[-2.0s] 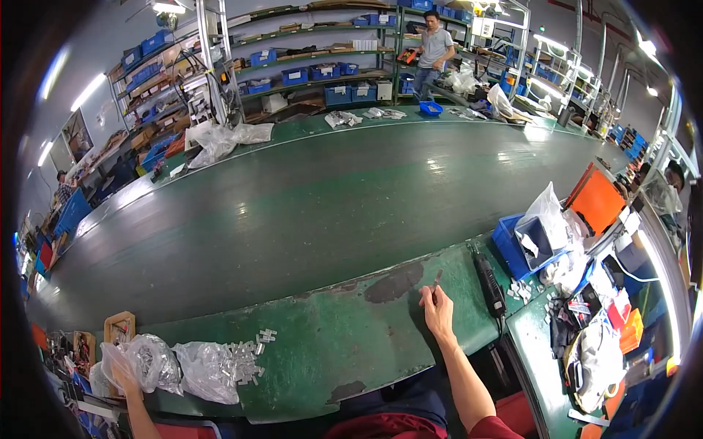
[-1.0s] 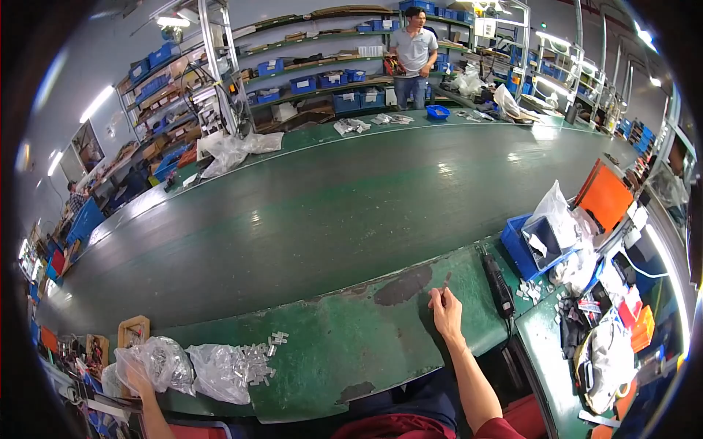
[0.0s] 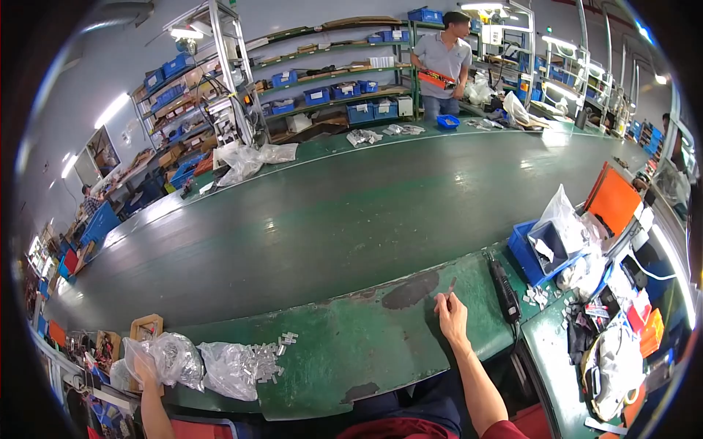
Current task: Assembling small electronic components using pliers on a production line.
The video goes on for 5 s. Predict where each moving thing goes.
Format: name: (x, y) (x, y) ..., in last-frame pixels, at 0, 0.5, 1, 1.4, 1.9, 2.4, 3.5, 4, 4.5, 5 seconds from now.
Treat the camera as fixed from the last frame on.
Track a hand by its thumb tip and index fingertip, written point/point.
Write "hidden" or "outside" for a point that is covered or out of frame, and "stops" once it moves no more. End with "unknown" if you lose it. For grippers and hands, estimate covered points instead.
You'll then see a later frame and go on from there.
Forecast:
handful of small silver metal strips: hidden hidden hidden hidden hidden hidden (116, 313) (276, 305) (299, 315) (301, 329)
left hand: (149, 353)/(140, 348) (139, 345)/(135, 344) (136, 334)/(132, 335) (131, 332)/(127, 334) (128, 341)/(125, 340) (116, 334)/(116, 338) (114, 318)/(112, 307) (270, 296)/(268, 309) (302, 314)/(294, 317) (305, 326)/(298, 325)

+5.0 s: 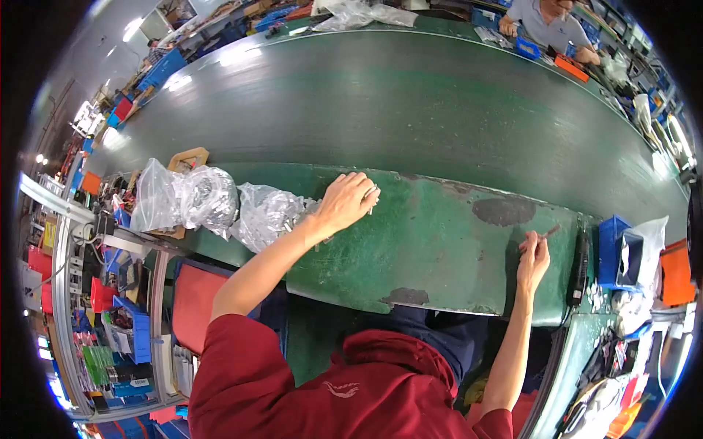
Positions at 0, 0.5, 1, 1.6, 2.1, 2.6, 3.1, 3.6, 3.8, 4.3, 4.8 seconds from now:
handful of small silver metal strips: (366, 198) (370, 205) (369, 200) (358, 201) (358, 201) (358, 201) (358, 201) (358, 201) (358, 201) (358, 201) (351, 198)
left hand: (374, 196)/(366, 192) (369, 213)/(370, 195) (374, 206)/(379, 195) (339, 221)/(334, 190) (328, 235)/(325, 225) (308, 226)/(312, 208) (286, 230)/(290, 211) (330, 229)/(327, 222) (334, 221)/(330, 216) (365, 222)/(363, 197) (373, 201)/(375, 190)

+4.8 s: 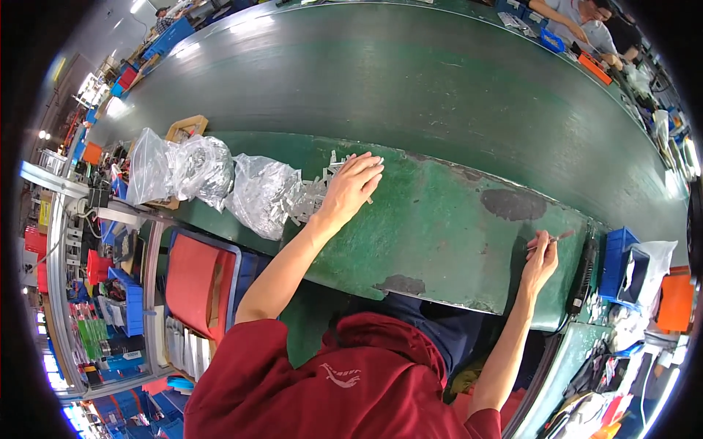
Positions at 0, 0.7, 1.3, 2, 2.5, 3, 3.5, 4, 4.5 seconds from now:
handful of small silver metal strips: (353, 175) (346, 171) (338, 172) stops
clear plastic bag of metal parts: (182, 170) (182, 170) (182, 170) (182, 170) (185, 169) (198, 165) (200, 170) (203, 168) (206, 167)
left hand: (375, 179)/(378, 167) (372, 187)/(364, 157) (370, 182)/(366, 166) (188, 162)/(176, 148) (147, 169)/(143, 169) (176, 160)/(175, 159) (181, 163)/(173, 159) (180, 160)/(173, 159) (184, 157)/(179, 157)

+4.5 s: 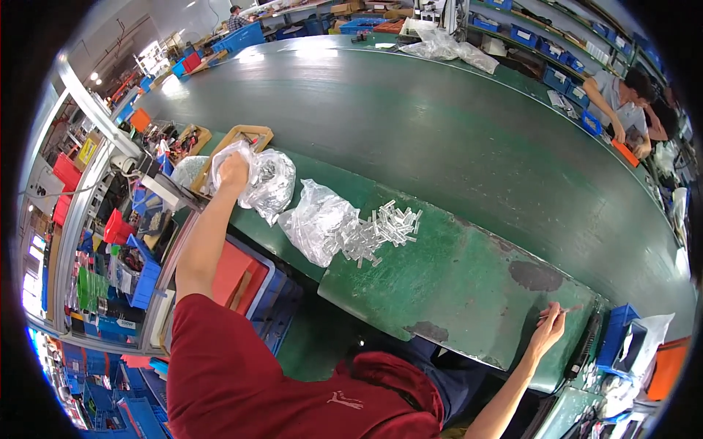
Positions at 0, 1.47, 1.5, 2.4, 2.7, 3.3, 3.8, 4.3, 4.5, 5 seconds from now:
handful of small silver metal strips: hidden hidden hidden hidden hidden (213, 148) (208, 143) (347, 159) (376, 190) (366, 204)
clear plastic bag of metal parts: (258, 178) (247, 181) (248, 179) (254, 175) (243, 178) (247, 173) (241, 171) stops
left hand: (239, 162)/(234, 159) (222, 154)/(223, 153) (222, 154)/(223, 152) (227, 155)/(226, 155) (219, 156)/(219, 154) (210, 145)/(209, 143) (203, 131)/(198, 135) (351, 147)/(343, 159) (378, 188)/(373, 186) (371, 209)/(369, 197)

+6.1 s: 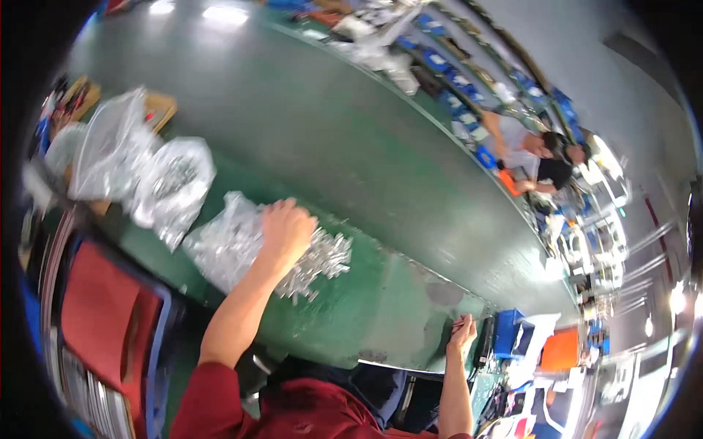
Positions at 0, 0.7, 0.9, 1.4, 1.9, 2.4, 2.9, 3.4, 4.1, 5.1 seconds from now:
slim metal tweezers: (468, 319) (451, 306) (443, 269) (450, 281) (433, 261) (433, 259) (430, 257) (428, 257) (418, 259) (412, 267)
handful of small silver metal strips: (304, 237) (289, 240) stops
left hand: (309, 222)/(295, 222) (381, 260)/(379, 253) (424, 275)/(420, 271) (404, 286)/(404, 285) (408, 356)/(412, 348) (296, 397)/(302, 392) (315, 396)/(310, 388) (311, 406)/(312, 391) (322, 398)/(312, 385) (343, 406)/(323, 400)
right hand: (465, 315)/(456, 317) (452, 302)/(438, 304) (440, 273)/(428, 275) (448, 286)/(435, 289) (434, 269)/(423, 274) (431, 265)/(417, 271) (431, 263)/(414, 267) (430, 263)/(413, 268) (417, 267)/(409, 270) (412, 273)/(410, 275)

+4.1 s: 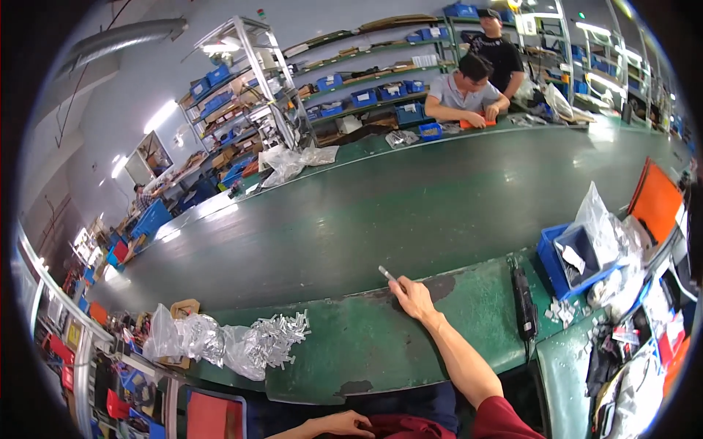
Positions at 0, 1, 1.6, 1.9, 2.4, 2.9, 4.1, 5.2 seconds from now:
slim metal tweezers: (390, 277) (393, 286) (388, 288) (390, 285) (413, 266) stops
left hand: (370, 437)/(370, 429) (373, 438)/(364, 438) outside (375, 422)/(370, 415) (394, 295)/(391, 297) (401, 299)/(395, 300) (395, 304)/(390, 305) (397, 306)/(390, 306)
right hand: (390, 285)/(396, 290) (392, 292)/(400, 293) (388, 293)/(397, 295) (393, 291)/(401, 294) (411, 278)/(409, 283) (414, 278)/(412, 277) (407, 276)/(405, 276) (408, 277)/(405, 278)

